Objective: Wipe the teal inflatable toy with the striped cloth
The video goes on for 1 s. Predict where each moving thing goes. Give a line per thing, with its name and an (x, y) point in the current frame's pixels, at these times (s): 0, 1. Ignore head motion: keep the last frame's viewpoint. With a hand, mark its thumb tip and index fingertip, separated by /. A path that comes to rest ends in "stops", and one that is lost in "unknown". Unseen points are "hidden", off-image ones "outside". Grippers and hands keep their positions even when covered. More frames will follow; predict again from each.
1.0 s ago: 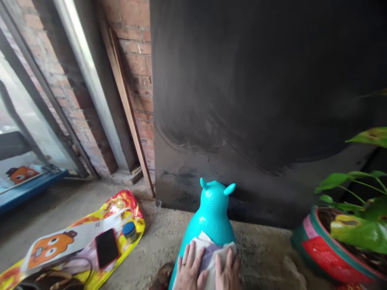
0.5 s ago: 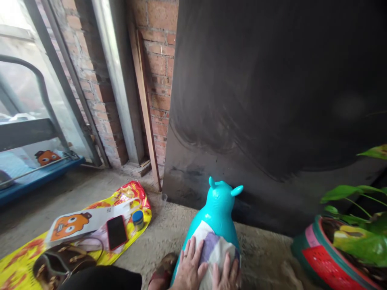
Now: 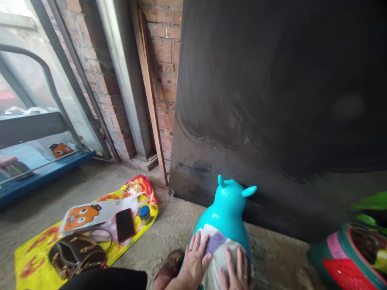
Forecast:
white and purple striped cloth: (219, 256) (219, 246)
left hand: (208, 255)/(206, 236) (206, 244)/(200, 230)

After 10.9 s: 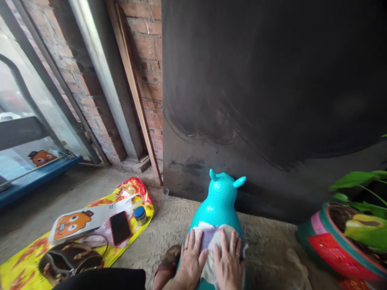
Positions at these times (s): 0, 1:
white and purple striped cloth: (215, 248) (214, 239)
left hand: (203, 250)/(200, 232) (201, 241)/(196, 228)
right hand: (216, 246)/(221, 232) (209, 253)/(210, 237)

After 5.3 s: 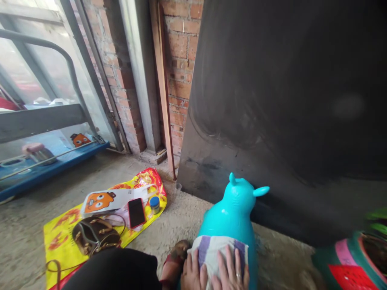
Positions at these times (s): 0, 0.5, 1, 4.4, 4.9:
white and purple striped cloth: (219, 256) (221, 237) (221, 254) hidden (228, 231)
left hand: (202, 264)/(196, 251) (211, 240)/(204, 229) (208, 264)/(203, 246) unknown
right hand: (212, 266)/(218, 249) (217, 241)/(223, 226) (224, 258)/(238, 249) unknown

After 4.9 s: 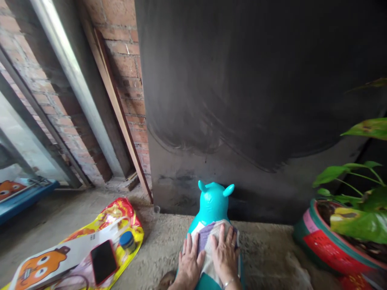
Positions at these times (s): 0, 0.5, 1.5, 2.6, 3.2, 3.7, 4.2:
white and purple striped cloth: (212, 246) (211, 273) outside (208, 279) (211, 252) (211, 254) (211, 255)
left hand: (201, 252)/(195, 236) outside/(189, 268) outside/(196, 285) outside (206, 261)/(200, 241) (205, 275)/(200, 251) (204, 260)/(200, 240)

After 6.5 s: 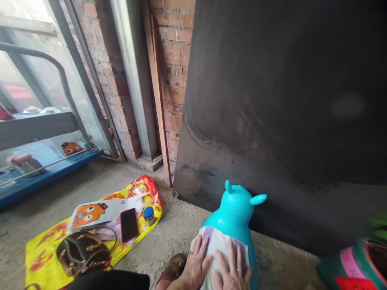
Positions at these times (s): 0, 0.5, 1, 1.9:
white and purple striped cloth: (219, 255) (218, 258) (220, 259) (222, 269)
left hand: (211, 256)/(207, 239) (209, 270)/(203, 248) (209, 278)/(203, 254) outside/(213, 260)
right hand: (220, 269)/(217, 251) (218, 278)/(217, 260) (221, 261)/(233, 249) (228, 276)/(240, 265)

